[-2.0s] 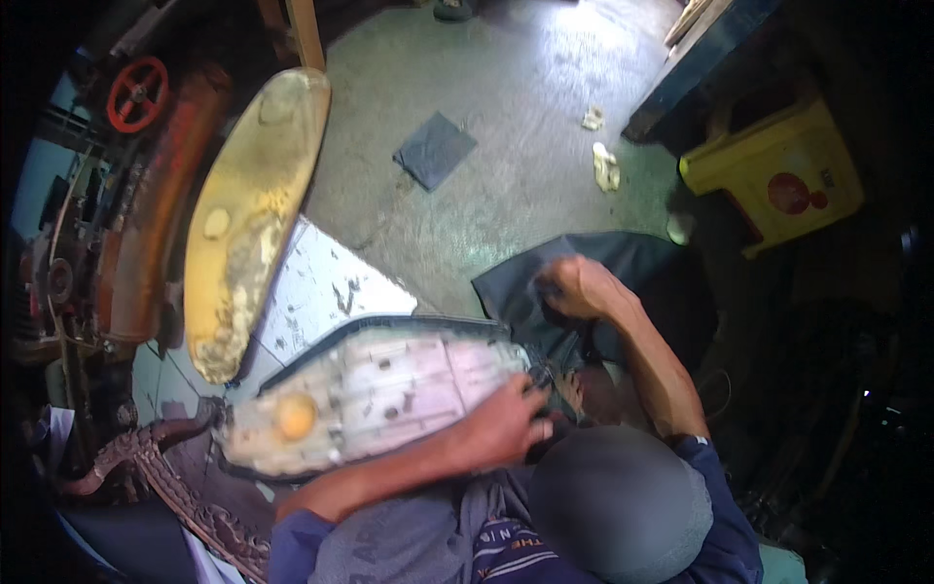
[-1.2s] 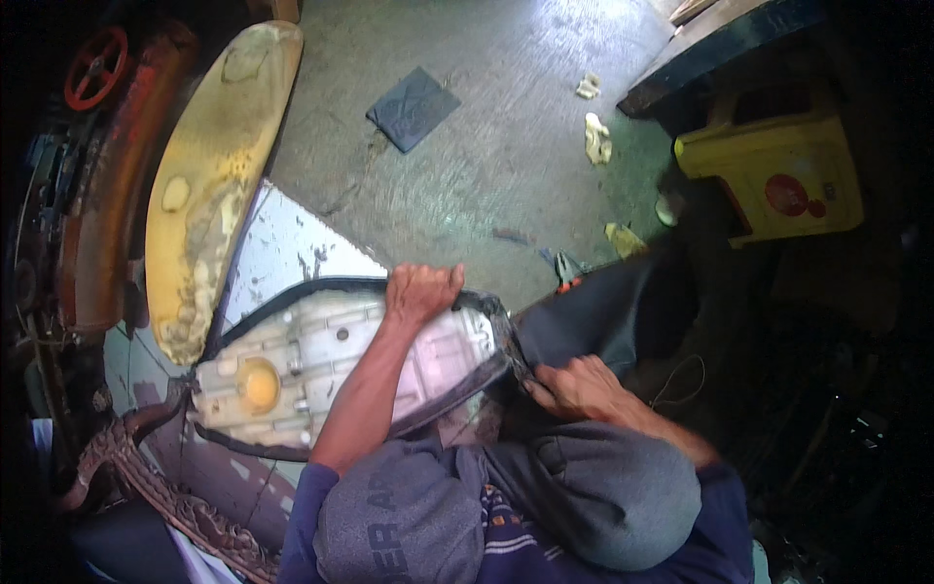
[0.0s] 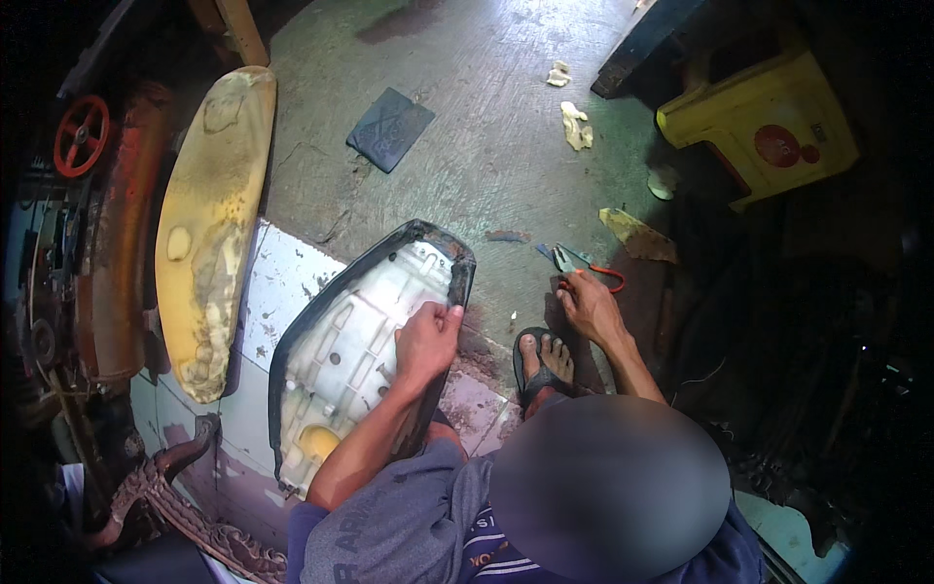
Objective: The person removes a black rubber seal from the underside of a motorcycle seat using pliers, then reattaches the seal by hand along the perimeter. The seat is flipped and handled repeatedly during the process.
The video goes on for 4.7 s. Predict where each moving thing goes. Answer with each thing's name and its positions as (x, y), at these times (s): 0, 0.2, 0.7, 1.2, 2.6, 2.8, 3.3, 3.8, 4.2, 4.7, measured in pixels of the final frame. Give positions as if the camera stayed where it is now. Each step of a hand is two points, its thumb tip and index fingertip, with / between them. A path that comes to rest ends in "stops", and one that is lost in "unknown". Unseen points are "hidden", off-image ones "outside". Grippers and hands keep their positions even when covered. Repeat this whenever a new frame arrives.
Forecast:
black motorcycle seat with white underside: (371, 355) (371, 353) (368, 354) (359, 364) (335, 174) (423, 174) (429, 206) (434, 199) (431, 201) (402, 196)
red-handled snips: (600, 274) (600, 274) (600, 274) (600, 274) (600, 274) (600, 274) (614, 267) (607, 272) (635, 302) (635, 302)
long knife with wooden handle: hidden hidden hidden hidden hidden hidden hidden (668, 307) (664, 267) (619, 222)
left hand: (457, 309)/(442, 315) (452, 304)/(441, 320) (449, 298)/(442, 313) (458, 306)/(450, 320) (256, 251)/(202, 221) (456, 275)/(430, 208) (446, 273)/(446, 234) (372, 215)/(364, 183) (312, 223)/(292, 198) (268, 200)/(258, 205)
right hand: (562, 293)/(564, 276) (558, 307)/(560, 291) (506, 302)/(500, 288) (511, 281)/(505, 258) (629, 300)/(648, 282) (634, 290)/(651, 276) (606, 280)/(617, 275) (629, 265)/(639, 259) (632, 310)/(642, 308) (579, 282)/(579, 265)

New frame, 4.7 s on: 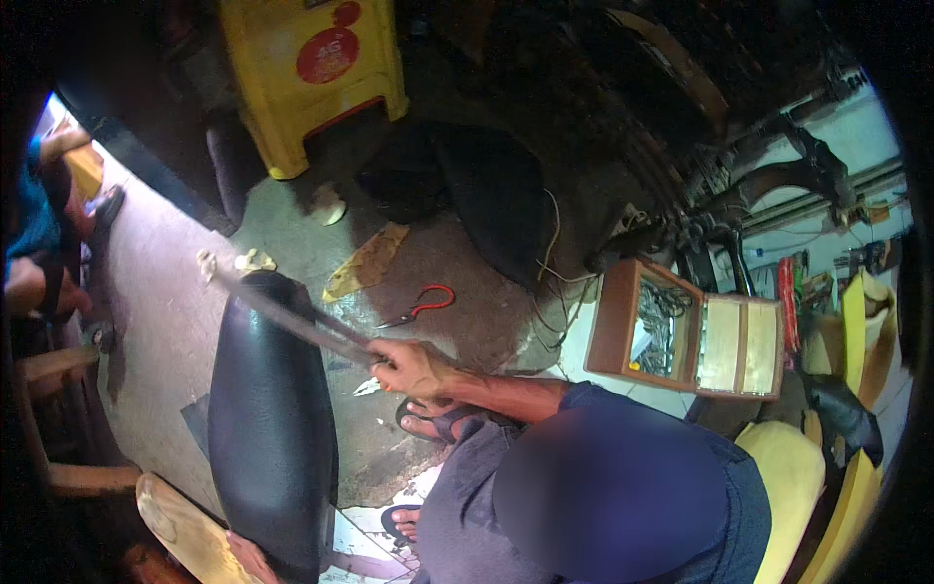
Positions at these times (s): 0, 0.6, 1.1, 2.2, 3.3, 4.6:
black motorcycle seat with white underside: (273, 431) (278, 435) (256, 395) (266, 447) stops
long knife with wooden handle: (314, 328) (383, 310) stops
large black scissors: hidden hidden hidden (404, 379) (391, 378) (404, 353)
left hand: (234, 530)/(237, 535) (273, 543)/(270, 548) (291, 280)/(259, 255) (352, 368)/(308, 337) (356, 370)/(313, 342) (260, 455)/(251, 472)
right hand: (368, 368)/(362, 349) (554, 301)/(562, 294) (586, 313)/(588, 293) (407, 379)/(402, 396) (381, 386)/(383, 389) (391, 366)/(398, 378)

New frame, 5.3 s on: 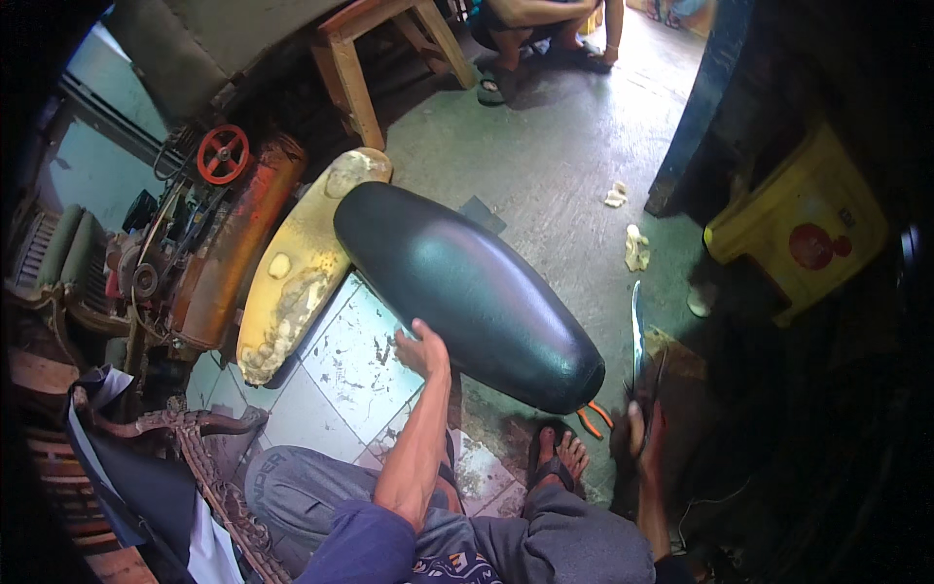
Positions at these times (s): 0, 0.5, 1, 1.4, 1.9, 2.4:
black motorcycle seat with white underside: (467, 296) (490, 284) (511, 171) (516, 152) (496, 149) (500, 149)
large black scissors: (642, 409) (642, 317) (505, 274) (582, 327) (550, 353) (542, 328)
left hand: (416, 322)/(400, 326) (390, 282)/(399, 284) (488, 234)/(501, 225) (536, 278)/(533, 233) (512, 252)/(500, 212) (500, 249)/(482, 207)
right hand: (635, 406)/(641, 393) (623, 323)/(619, 322) (483, 259)/(481, 263) (568, 297)/(554, 312) (535, 337)/(509, 357) (528, 325)/(511, 349)

